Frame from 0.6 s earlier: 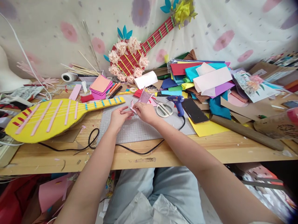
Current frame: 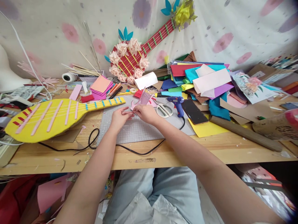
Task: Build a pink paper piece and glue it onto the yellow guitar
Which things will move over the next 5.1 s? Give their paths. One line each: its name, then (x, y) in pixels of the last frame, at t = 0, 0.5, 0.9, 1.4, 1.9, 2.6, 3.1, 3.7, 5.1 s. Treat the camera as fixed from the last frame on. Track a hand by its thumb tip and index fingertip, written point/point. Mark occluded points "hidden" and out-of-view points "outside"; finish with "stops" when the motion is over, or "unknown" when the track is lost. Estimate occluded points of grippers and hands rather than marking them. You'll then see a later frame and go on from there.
left hand: (133, 113)/(130, 107) (133, 113)/(129, 107) (133, 113)/(129, 106) (132, 113)/(128, 107) (122, 110)/(116, 103) (122, 113)/(124, 106) (130, 111)/(129, 107) (139, 111)/(138, 113) (135, 112)/(133, 113)
right hand: (135, 111)/(134, 111) (135, 111)/(134, 112) (135, 111)/(134, 112) (145, 112)/(146, 115) (134, 114)/(137, 116) (148, 110)/(147, 107) (149, 111)/(147, 109) (144, 114)/(144, 113) (157, 109)/(155, 110)

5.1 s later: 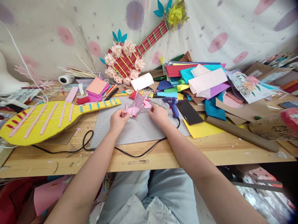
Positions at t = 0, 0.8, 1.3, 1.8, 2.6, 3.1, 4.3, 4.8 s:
left hand: (129, 114)/(127, 115) (122, 111)/(122, 111) (121, 112)/(121, 111) (118, 112)/(121, 112) (122, 111)/(121, 112) (120, 110)/(121, 111) (123, 110)/(126, 109) (131, 112)/(132, 112)
right hand: (151, 111)/(151, 111) (149, 108)/(149, 108) (145, 108)/(150, 105) (152, 103)/(153, 104) (146, 105)/(147, 105) (152, 106)/(153, 108) (140, 114)/(138, 115) (138, 116)/(137, 117)

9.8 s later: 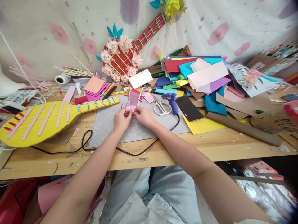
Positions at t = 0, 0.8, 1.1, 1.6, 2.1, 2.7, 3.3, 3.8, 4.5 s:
pink folded paper piece: (133, 101) (133, 102) (131, 102) (129, 102) (128, 102) (128, 102) (128, 104) stops
left hand: (132, 112)/(131, 113) (131, 112)/(131, 114) (130, 112)/(129, 113) (131, 112)/(131, 113) (132, 113)/(132, 112) (132, 114)/(132, 112) (113, 110)/(112, 104) (123, 115)/(124, 109) (126, 114)/(124, 105)
right hand: (136, 113)/(135, 114) (134, 113)/(134, 114) (139, 116)/(139, 115) (138, 112)/(137, 115) (135, 112)/(134, 112) (136, 112)/(134, 112) (142, 111)/(139, 110) (149, 108)/(148, 110) (146, 112)/(151, 111)

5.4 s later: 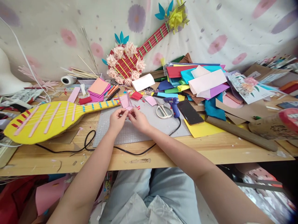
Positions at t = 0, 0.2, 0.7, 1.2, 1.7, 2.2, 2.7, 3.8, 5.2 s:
left hand: (130, 111)/(129, 112) (114, 105)/(114, 107) (122, 118)/(122, 120) (123, 118)/(124, 120) (123, 118)/(124, 119) (124, 118)/(125, 119) (125, 118)/(125, 119) (130, 117)/(131, 119) (136, 115)/(135, 111)
right hand: (128, 114)/(128, 115) (124, 116)/(125, 115) (129, 117)/(129, 115) (130, 117)/(129, 114) (131, 118)/(129, 115) (131, 116)/(129, 116) (132, 117)/(129, 116) (134, 115)/(134, 118) (144, 114)/(143, 115)

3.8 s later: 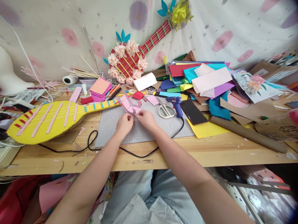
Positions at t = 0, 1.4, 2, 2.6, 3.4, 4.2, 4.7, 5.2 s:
left hand: (132, 116)/(133, 119) (138, 114)/(137, 111) (140, 112)/(140, 113) stops
right hand: (135, 115)/(136, 118) (146, 114)/(145, 114) stops

